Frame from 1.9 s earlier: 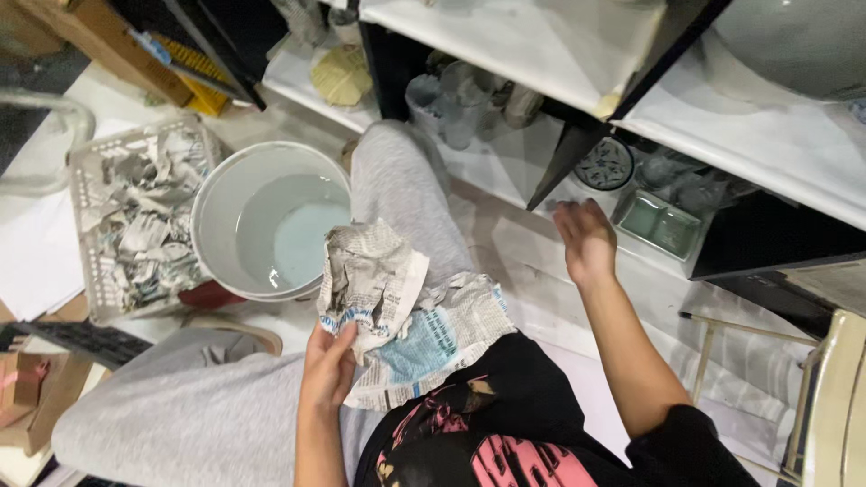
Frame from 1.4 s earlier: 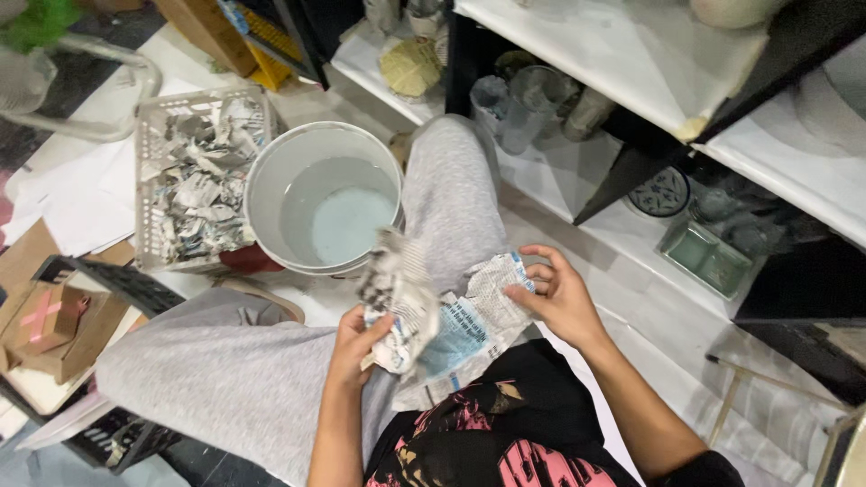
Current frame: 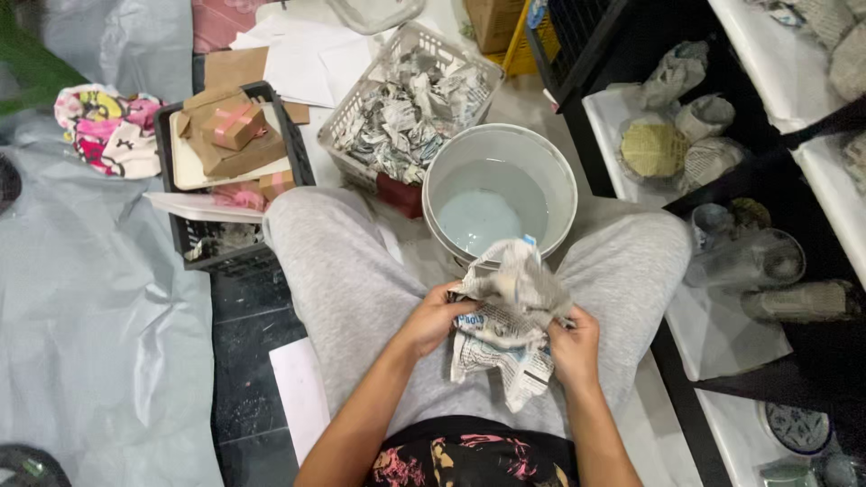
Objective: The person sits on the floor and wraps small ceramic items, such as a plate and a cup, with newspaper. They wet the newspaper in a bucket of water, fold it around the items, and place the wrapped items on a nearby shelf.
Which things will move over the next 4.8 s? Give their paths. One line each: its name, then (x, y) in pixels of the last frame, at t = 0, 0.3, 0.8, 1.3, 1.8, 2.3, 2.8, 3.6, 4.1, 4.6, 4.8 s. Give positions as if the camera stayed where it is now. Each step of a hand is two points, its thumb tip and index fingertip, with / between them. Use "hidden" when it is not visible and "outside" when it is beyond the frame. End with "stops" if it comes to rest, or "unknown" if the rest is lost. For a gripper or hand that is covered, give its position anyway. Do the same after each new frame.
crumpled newspaper sheet with blue patch: (507, 318) (507, 326) (496, 322) (494, 287) (458, 142) (404, 113) hidden hidden hidden hidden hidden
newspaper sheet with red headline and photo: (855, 160) (855, 160) (855, 160) (855, 160) (855, 160) (855, 160) (855, 160) (855, 160) (855, 160) outside (629, 224)
left hand: (477, 300)/(487, 288) (469, 297)/(485, 290) (476, 312)/(487, 289) (470, 288)/(472, 267) (466, 162)/(463, 139) (384, 114)/(400, 101) (381, 153)/(382, 153) (463, 115)/(467, 106) (523, 286)/(537, 282) (513, 312)/(520, 301) (507, 295)/(520, 285)
right hand: (539, 309)/(539, 297) (535, 325)/(534, 317) (525, 318)/(532, 298) (523, 309)/(532, 274) (475, 206)/(464, 169) (479, 158)/(471, 146) (489, 180)/(483, 161) (509, 176)/(513, 153) (833, 148)/outside (845, 130)/outside (628, 273)/(651, 243)

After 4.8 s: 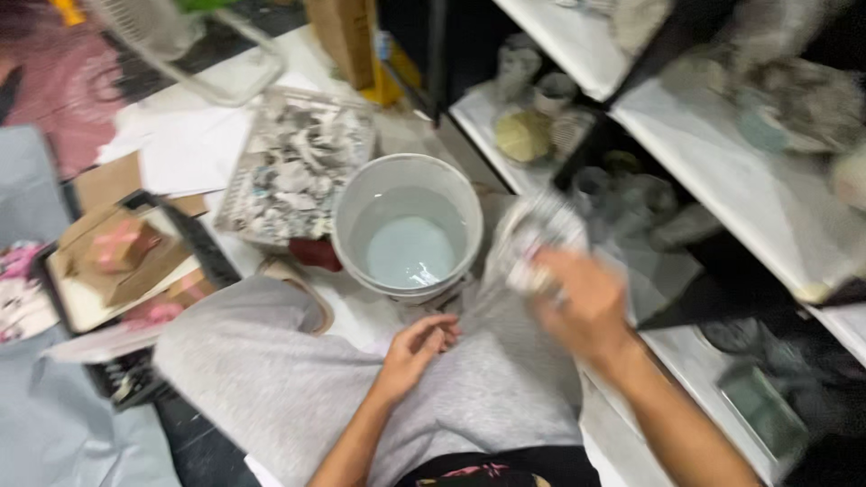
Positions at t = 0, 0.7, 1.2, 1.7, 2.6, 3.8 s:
newspaper sheet with red headline and photo: (539, 241) (439, 323) (431, 322) (435, 311) (435, 314) (464, 345)
left hand: (444, 334)/(457, 320) (415, 309)/(424, 297) (396, 300)/(420, 293) (366, 293)/(397, 278) (374, 293)/(397, 283) (403, 301)/(433, 296)
right hand: (535, 292)/(542, 263) (423, 365)/(421, 325) (443, 356)/(444, 319) (512, 308)/(515, 306) (480, 304)/(487, 296) (478, 271)/(477, 268)

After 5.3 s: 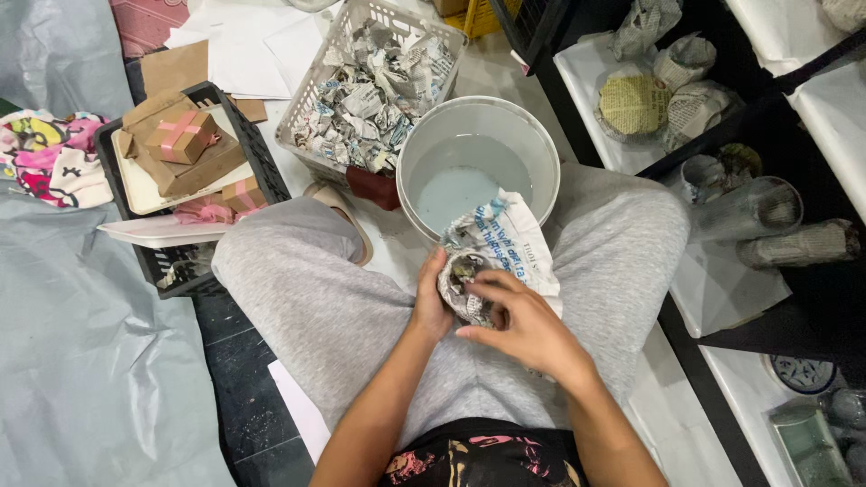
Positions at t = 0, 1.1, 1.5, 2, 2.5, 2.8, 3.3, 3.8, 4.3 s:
newspaper sheet with red headline and photo: (498, 264) (483, 254) (454, 288) (451, 298) (438, 309) (432, 310) (488, 342) (478, 336) (499, 345)
small blue and white ceramic cup: hidden hidden (456, 270) (467, 279) (480, 301) (489, 301) (505, 310) (510, 329) (525, 315)
left hand: (436, 249)/(457, 241) (425, 248)/(439, 236) (429, 265)/(453, 253) (413, 275)/(436, 263) (436, 265)/(458, 256) (442, 270)/(463, 264) (465, 257)/(482, 253) (456, 252)/(474, 252) (482, 287)/(490, 273)
right hand: (462, 339)/(468, 290) (503, 284)/(504, 280) (413, 383)/(397, 359) (417, 388)/(411, 362) (466, 335)/(500, 261) (475, 335)/(511, 257) (494, 348)/(532, 265) (495, 363)/(513, 289) (496, 369)/(517, 287)

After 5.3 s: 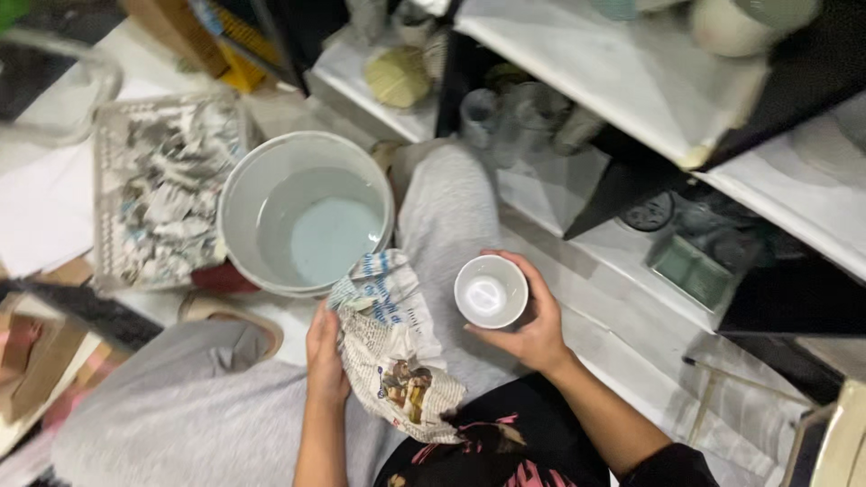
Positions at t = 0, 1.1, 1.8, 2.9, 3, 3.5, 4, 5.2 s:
newspaper sheet with red headline and photo: (392, 352) (410, 362) (414, 368) (378, 346) (374, 308) (390, 287) (390, 291) (377, 310)
small blue and white ceramic cup: (490, 292) (659, 208) (667, 228) stops
left hand: (332, 313)/(343, 293) (384, 344)/(379, 306) (386, 325)/(388, 316) (333, 310)/(320, 279) (307, 308)/(286, 278) (321, 318)/(318, 295) (335, 323)/(337, 300) (319, 312)/(334, 296)
right hand: (472, 333)/(503, 255) (634, 207)/(699, 199) (491, 310)/(497, 296) (387, 299)/(382, 291) (396, 271)/(390, 262) (415, 251)/(408, 244) (413, 255)/(406, 250) (406, 266)/(408, 256)

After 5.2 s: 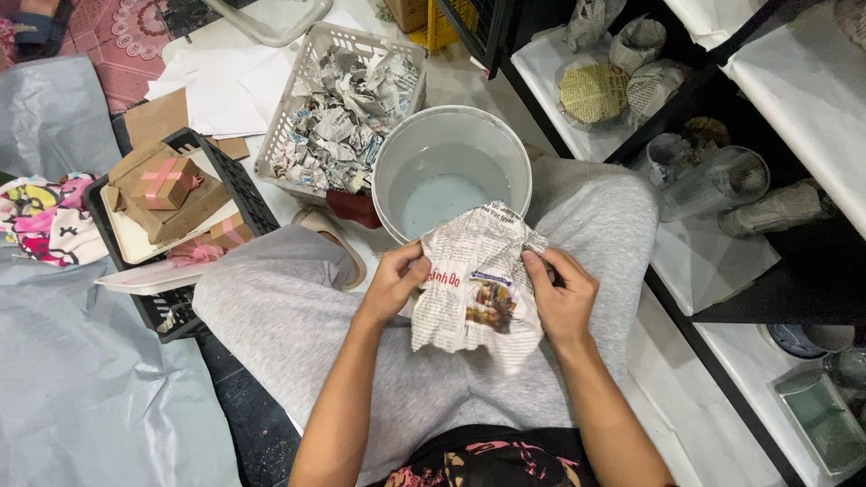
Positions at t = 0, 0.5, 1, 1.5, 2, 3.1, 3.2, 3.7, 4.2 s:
newspaper sheet with red headline and photo: (480, 284) (481, 282) (477, 277) (470, 272) (476, 274) (446, 225) (434, 207) (462, 208) (461, 222)
left hand: (429, 262)/(442, 255) (424, 268)/(445, 244) (439, 267)/(446, 254) (423, 252)/(428, 245) (411, 267)/(401, 258) (425, 235)/(400, 179) (414, 222)/(382, 176) (415, 230)/(376, 182) (422, 247)/(405, 193)
right hand: (528, 257)/(532, 248) (520, 258)/(528, 252) (512, 271)/(514, 250) (525, 254)/(526, 250) (542, 251)/(549, 245) (522, 207)/(543, 156) (507, 223)/(529, 166) (481, 230)/(524, 171) (481, 238)/(481, 219)

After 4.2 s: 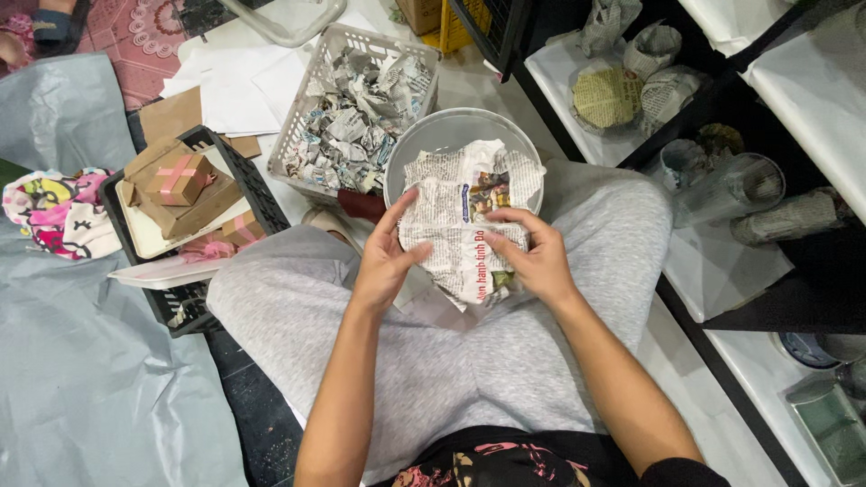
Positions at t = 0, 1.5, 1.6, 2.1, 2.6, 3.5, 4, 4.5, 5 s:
newspaper sheet with red headline and photo: (471, 223) (469, 256) (468, 256) (481, 275) (490, 299) (465, 264) (475, 266) (453, 269) (440, 257)
left hand: (431, 247)/(416, 193) (443, 256)/(443, 234) (441, 256)/(442, 237) (437, 287)/(453, 270) (462, 335)/(479, 315) (471, 278)/(476, 250) (479, 272)/(470, 236) (428, 220)/(433, 238) (410, 214)/(429, 233)
right hand: (490, 240)/(491, 220) (487, 270)/(488, 223) (485, 270)/(486, 231) (502, 277)/(500, 265) (499, 273)/(488, 258) (463, 278)/(462, 244) (476, 277)/(470, 263) (452, 277)/(455, 256) (453, 270)/(448, 270)

